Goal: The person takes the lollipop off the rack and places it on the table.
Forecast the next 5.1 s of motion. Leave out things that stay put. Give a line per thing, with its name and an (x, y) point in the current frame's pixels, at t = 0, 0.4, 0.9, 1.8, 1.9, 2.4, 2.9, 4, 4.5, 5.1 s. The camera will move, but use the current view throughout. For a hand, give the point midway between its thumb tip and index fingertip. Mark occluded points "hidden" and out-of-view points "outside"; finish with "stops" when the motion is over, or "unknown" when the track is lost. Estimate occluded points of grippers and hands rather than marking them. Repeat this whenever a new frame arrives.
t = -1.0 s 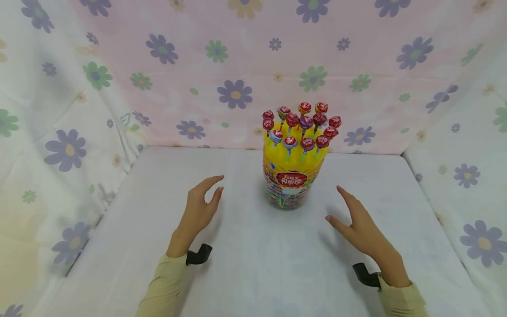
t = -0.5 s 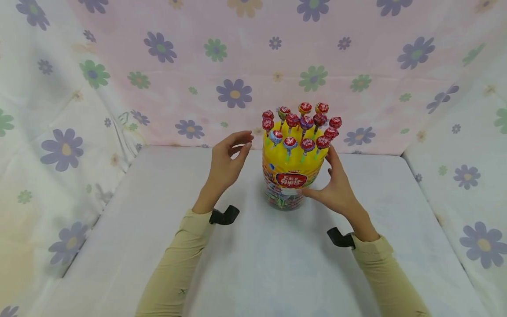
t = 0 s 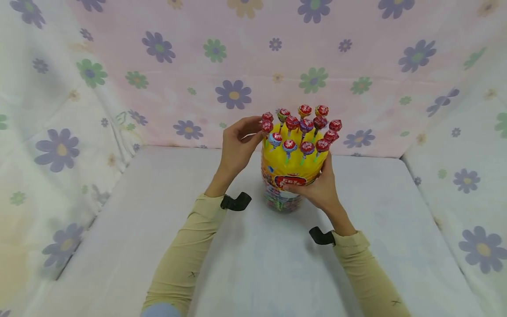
dark red lollipop with yellow stick: (268, 117) (268, 117) (254, 107) (238, 157) (238, 161) (237, 169) stops
left hand: (257, 126) (261, 126) (253, 115) (234, 163) (234, 168) (233, 176) (234, 171) (230, 172) (231, 160) (252, 137)

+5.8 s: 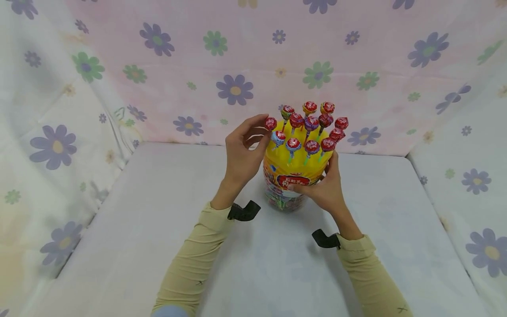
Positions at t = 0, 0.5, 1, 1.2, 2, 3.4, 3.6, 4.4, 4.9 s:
red lollipop with green stick: (270, 124) (270, 125) (270, 125) (271, 125) (244, 119) (228, 160) (227, 162) (230, 166) (231, 167)
left hand: (264, 126) (263, 126) (264, 126) (264, 126) (238, 122) (224, 162) (224, 164) (226, 168) (226, 169)

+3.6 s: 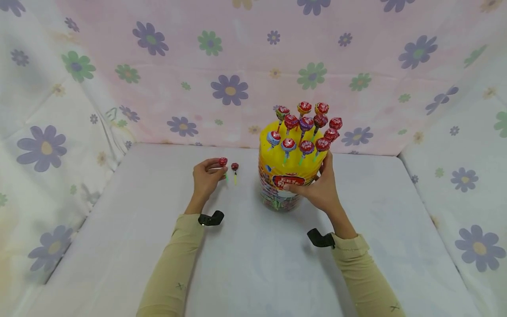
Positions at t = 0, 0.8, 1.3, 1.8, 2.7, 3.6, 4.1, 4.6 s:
blue lollipop with yellow stick: (273, 138) (273, 138) (273, 138) (273, 138) (273, 138) (275, 138) (264, 133) (233, 143)
left hand: (219, 164) (222, 168) (221, 169) (221, 166) (252, 145) (266, 142) (256, 136) (229, 146)

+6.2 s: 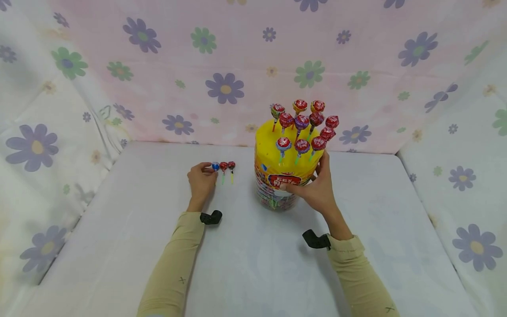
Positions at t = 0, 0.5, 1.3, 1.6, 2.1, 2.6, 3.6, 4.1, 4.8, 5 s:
green lollipop with red stick: (277, 111) (277, 111) (277, 111) (277, 111) (279, 106) (250, 117) (205, 167) stops
left hand: (209, 168) (210, 158) (257, 116) (265, 115) (271, 109) (244, 121) (200, 171) (202, 171) (208, 161) (226, 150)

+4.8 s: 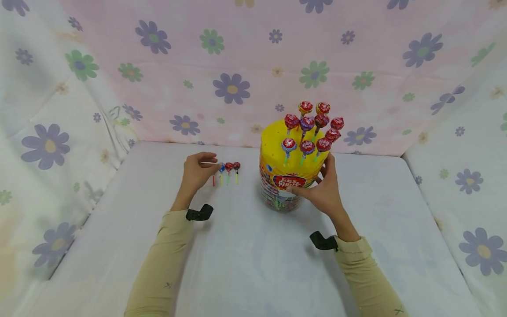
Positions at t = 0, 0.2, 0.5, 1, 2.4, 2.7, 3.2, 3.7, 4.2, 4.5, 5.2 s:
blue lollipop with green stick: (288, 144) (288, 144) (288, 144) (290, 145) (212, 146) (202, 161) (203, 169) stops
left hand: (214, 161) (232, 150) (265, 152) (283, 152) (208, 148) (197, 163) (198, 171) (197, 170) (229, 147) (254, 135) (284, 129)

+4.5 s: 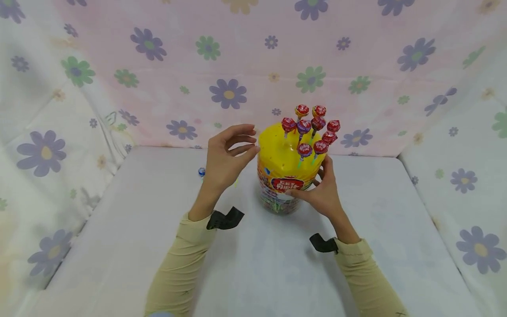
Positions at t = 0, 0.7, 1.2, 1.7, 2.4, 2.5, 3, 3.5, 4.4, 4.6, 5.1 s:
red lollipop with yellow stick: (288, 125) (288, 125) (275, 120) (225, 139) (193, 172) stops
purple lollipop with green stick: (304, 150) (304, 150) (304, 150) (304, 150) (304, 150) (304, 150) (304, 150) (304, 150) (302, 139) (278, 132) (231, 144)
left hand: (251, 139) (281, 132) (268, 124) (221, 142) (187, 175) (188, 176) (189, 173) (235, 152) (294, 142) (273, 135) (227, 148)

